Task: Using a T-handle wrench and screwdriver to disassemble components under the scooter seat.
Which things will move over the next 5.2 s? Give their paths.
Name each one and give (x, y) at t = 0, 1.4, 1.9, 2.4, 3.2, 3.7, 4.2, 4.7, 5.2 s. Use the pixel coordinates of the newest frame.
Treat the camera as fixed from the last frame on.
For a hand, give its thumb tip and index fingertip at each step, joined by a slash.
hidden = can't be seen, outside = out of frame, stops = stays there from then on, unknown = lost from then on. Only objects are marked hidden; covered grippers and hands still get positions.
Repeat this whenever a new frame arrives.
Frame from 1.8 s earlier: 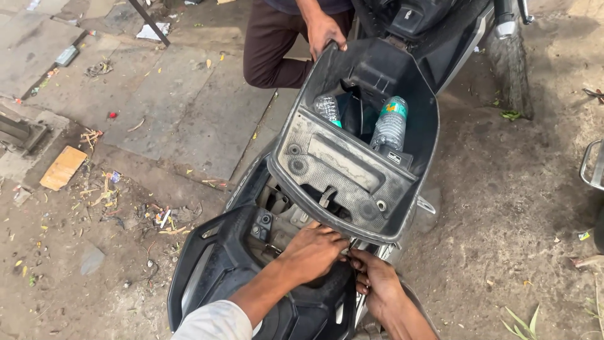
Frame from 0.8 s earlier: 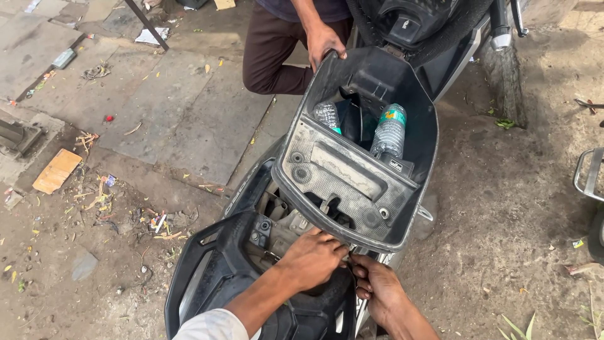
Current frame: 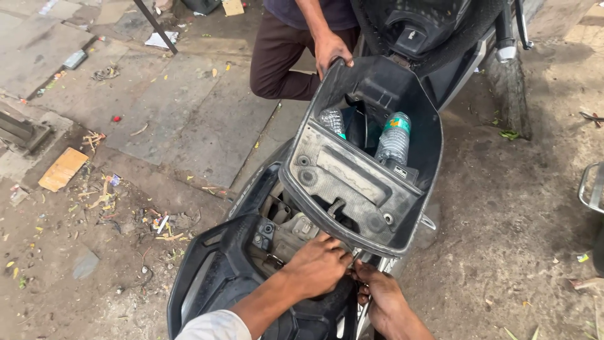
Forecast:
steel T-handle wrench: (369, 297) (364, 294) (356, 292) (353, 293) (385, 277) (391, 283) (398, 267) (399, 268) (403, 271)
white wiring connectors with cable: hidden hidden hidden hidden (361, 249) (371, 249) (376, 246) stops
left hand: (337, 270)/(341, 257) (324, 268)/(337, 262) (327, 268)/(331, 255) (319, 272)/(324, 255) (347, 270)/(353, 246) (347, 263)/(352, 256) (353, 263)/(364, 255) (357, 264)/(357, 257) (362, 258)/(368, 239)
right hand: (359, 265)/(351, 266) (344, 271)/(346, 273) (337, 270)/(336, 258) (340, 264)/(344, 264) (379, 228)/(371, 225) (380, 234)/(363, 231) (391, 226)/(364, 225) (394, 229)/(372, 225) (397, 232)/(378, 220)

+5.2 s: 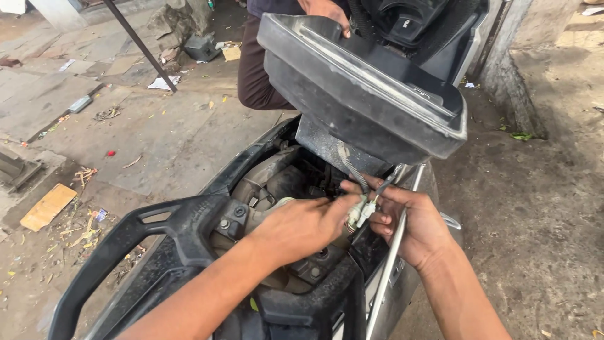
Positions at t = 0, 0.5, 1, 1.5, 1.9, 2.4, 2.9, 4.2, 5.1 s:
white wiring connectors with cable: (361, 212) (363, 217) (365, 220) (360, 221) (361, 221) (366, 218) (362, 214) (344, 214) (350, 218)
left hand: (339, 224)/(346, 199) (343, 234)/(352, 209) (345, 235)/(352, 208) (341, 234)/(347, 208) (342, 232)/(346, 209) (346, 224)/(351, 205) (360, 228)/(355, 234) (349, 229)/(345, 216) (346, 223)/(349, 219)
right hand: (383, 185)/(360, 177) (377, 206)/(367, 202) (368, 199)/(365, 208) (368, 204)/(362, 210) (368, 203)/(361, 210) (377, 201)/(368, 205) (370, 200)/(366, 201) (374, 206)/(361, 205) (352, 209)/(349, 210)

